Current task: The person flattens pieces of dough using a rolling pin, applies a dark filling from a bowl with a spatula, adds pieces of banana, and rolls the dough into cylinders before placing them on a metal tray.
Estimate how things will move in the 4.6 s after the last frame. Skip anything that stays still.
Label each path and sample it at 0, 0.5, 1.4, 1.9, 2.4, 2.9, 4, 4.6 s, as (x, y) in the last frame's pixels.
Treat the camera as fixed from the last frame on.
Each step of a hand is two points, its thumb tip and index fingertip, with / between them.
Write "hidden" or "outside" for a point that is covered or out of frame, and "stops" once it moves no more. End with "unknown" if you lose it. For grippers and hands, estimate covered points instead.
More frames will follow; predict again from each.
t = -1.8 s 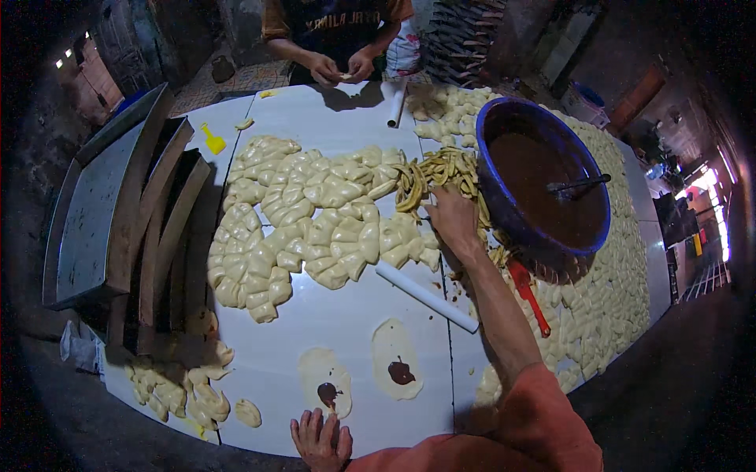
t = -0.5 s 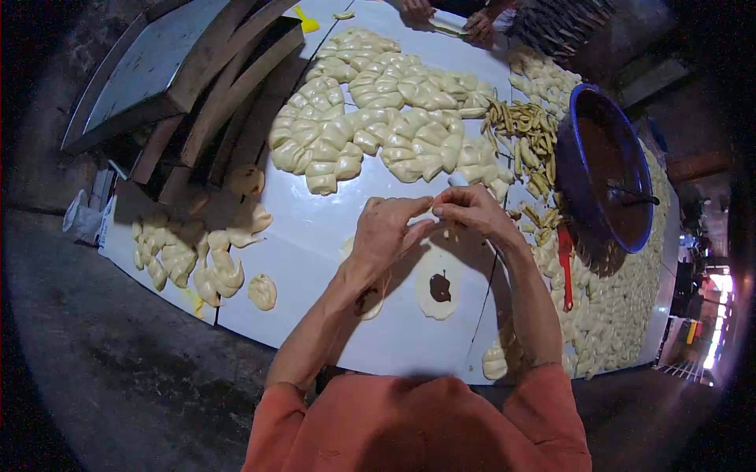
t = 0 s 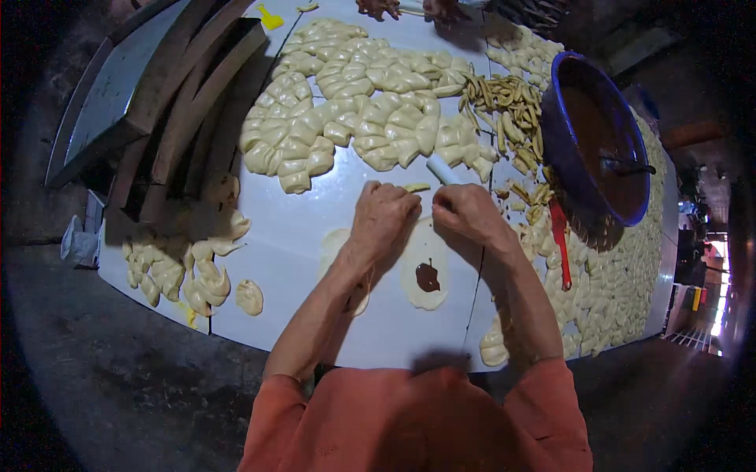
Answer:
dough sheet with chocolate filling: (426, 265) (426, 265) (423, 262) (423, 259) (423, 259) (422, 253) (420, 249) (422, 237)
left hand: (415, 212)/(415, 208) (405, 242)/(407, 222) (414, 309)/(412, 299) (394, 281)/(399, 272) (409, 292)/(412, 275) (405, 282)/(407, 265) (416, 276)/(406, 215) (404, 255)/(407, 238)
right hand: (435, 208)/(437, 201) (433, 289)/(423, 280) (438, 304)/(439, 290) (452, 275)/(446, 267) (436, 286)/(437, 274) (440, 271)/(441, 258) (431, 267)/(435, 222) (438, 257)/(440, 236)

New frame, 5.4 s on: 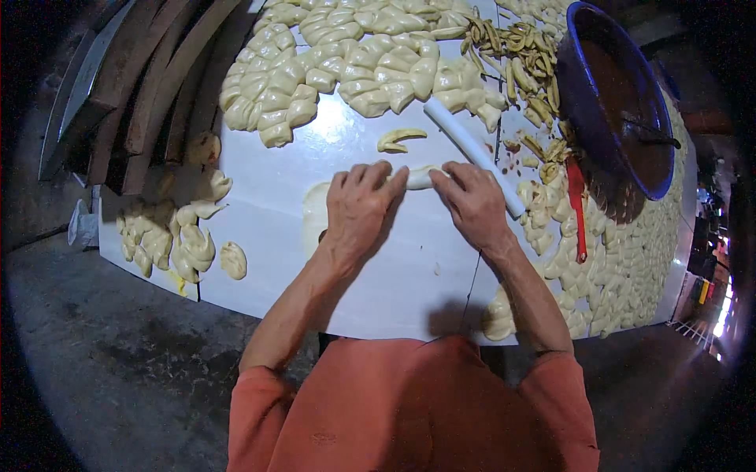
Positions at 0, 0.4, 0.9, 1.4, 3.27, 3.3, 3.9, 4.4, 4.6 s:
dough sheet with chocolate filling: (418, 178) (417, 167) (426, 208) stops
dough sheet with chocolate filling: (317, 221) (317, 221) (317, 221) (317, 221) (327, 238) (327, 238) (322, 226) (320, 218) (317, 218)
long banana slice: (404, 133) (404, 133) (404, 133) (404, 135) (339, 244) (338, 244) hidden hidden hidden
left hand: (398, 192)/(403, 174) (403, 181)/(402, 161) (411, 216)/(410, 196) (401, 146)/(392, 134) (331, 273)/(330, 261) (332, 273)/(331, 260) (320, 255)/(322, 239) (310, 235)/(308, 226) (318, 246)/(315, 230)
right hand: (439, 198)/(435, 176) (433, 182)/(429, 159) (446, 213)/(439, 194) (417, 142)/(416, 135) (361, 269)/(356, 255) (360, 268)/(356, 255) (372, 249)/(369, 230) (370, 217)/(373, 210) (363, 235)/(359, 214)

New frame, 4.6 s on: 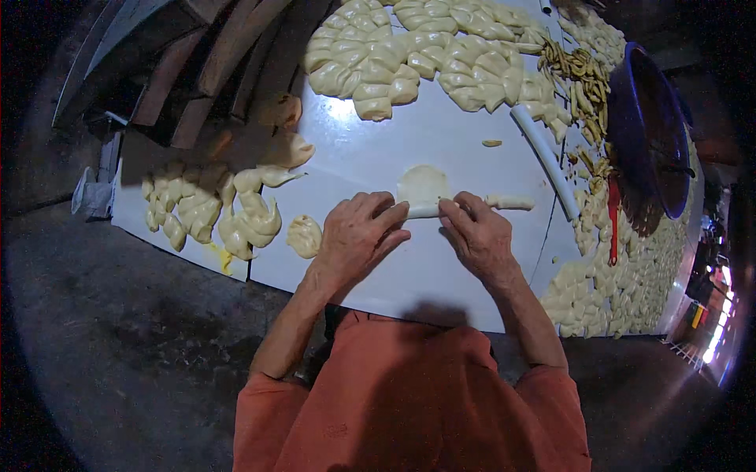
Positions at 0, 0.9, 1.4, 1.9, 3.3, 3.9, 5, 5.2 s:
dough sheet with chocolate filling: (510, 202) (510, 202) (510, 202) (510, 202) (506, 200) (512, 203) outside (198, 0)
dough sheet with chocolate filling: (423, 198) (422, 186) (423, 173) (430, 166) (522, 216) (522, 216) (138, 1) (176, 5)
left hand: (401, 228)/(400, 212) (401, 210)/(406, 183) (398, 187)/(402, 169) (408, 177)/(404, 161) (484, 223)/(491, 212) (486, 214)/(490, 200) (149, 25)/(151, 23) (179, 5)/(175, 20)
right hand: (443, 222)/(444, 201) (440, 204)/(441, 181) (446, 185)/(444, 161) (443, 176)/(440, 160) (517, 226)/(517, 211) (522, 216)/(524, 198) outside outside

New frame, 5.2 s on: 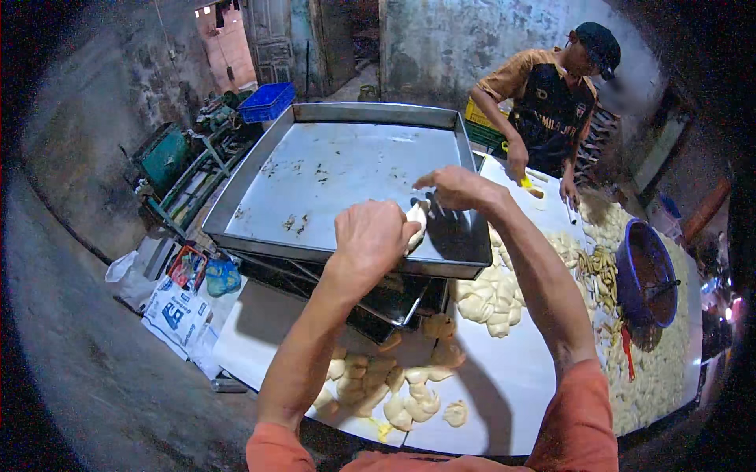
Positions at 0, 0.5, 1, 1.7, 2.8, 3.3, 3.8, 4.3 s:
left hand: (417, 229)/(395, 233) (422, 239)/(403, 222) (314, 312)/(303, 295) (327, 412)/(320, 400) (349, 420)/(340, 407) (345, 424)/(341, 412) (425, 410)/(421, 396) (450, 417)/(446, 404)
right hand: (432, 194)/(416, 185) (412, 203)/(409, 192) (417, 433)/(405, 413) (530, 416)/(537, 400) (406, 464)/(388, 445) (518, 419)/(545, 395) (527, 401)/(553, 380) (582, 364)/(597, 346)

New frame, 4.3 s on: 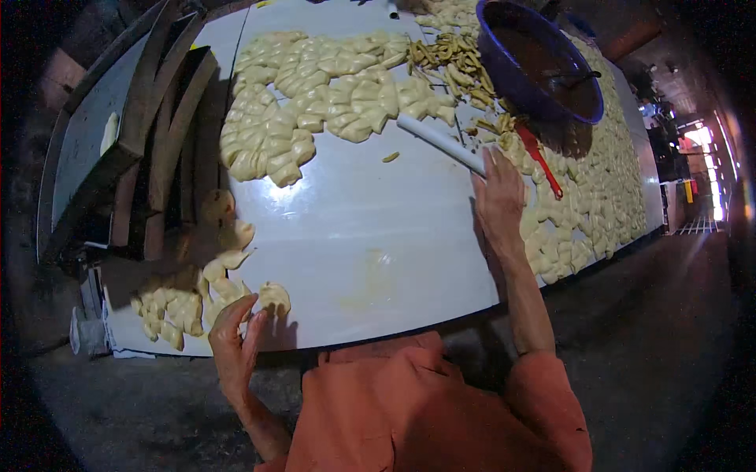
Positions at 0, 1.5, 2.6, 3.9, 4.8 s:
white rolling pin: (448, 146) (421, 193) stops
plain pale dough piece: hidden (241, 252) (251, 228) (357, 257) (363, 252)
left hand: (263, 311)/(255, 295) (247, 252)/(226, 239) (251, 246)/(240, 209) (345, 286)/(338, 251) (380, 310)/(357, 265)
right hand: (468, 184)/(481, 156) (249, 235)/(255, 216) (261, 225)/(257, 223) (358, 245)/(355, 223) (428, 204)/(428, 179)

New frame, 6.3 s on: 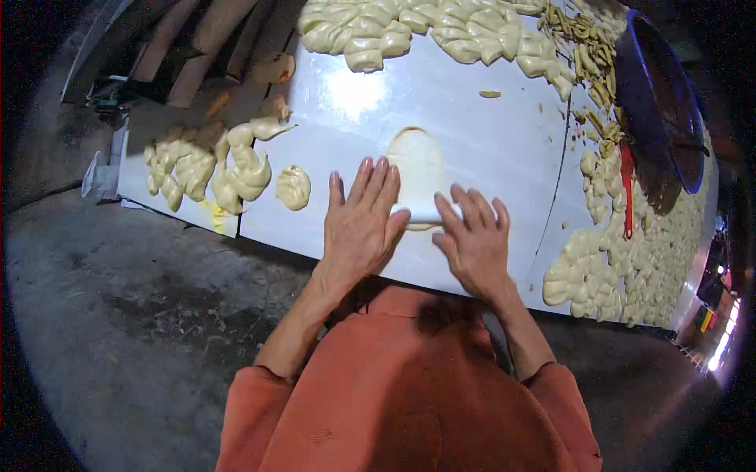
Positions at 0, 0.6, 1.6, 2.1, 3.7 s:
white rolling pin: (419, 214) (422, 141) (525, 170) (520, 165) (520, 165)
small pale dough lump: hidden hidden (584, 166) (586, 179) (648, 208)
left hand: (404, 214)/(392, 168) (398, 112)/(376, 73) (533, 176)/(545, 151) (569, 168)/(570, 156) (587, 173)/(584, 158)
right hand: (433, 236)/(436, 197) (444, 121)/(456, 88) (587, 176)/(602, 165) (593, 193)/(594, 183) (646, 200)/(646, 184)

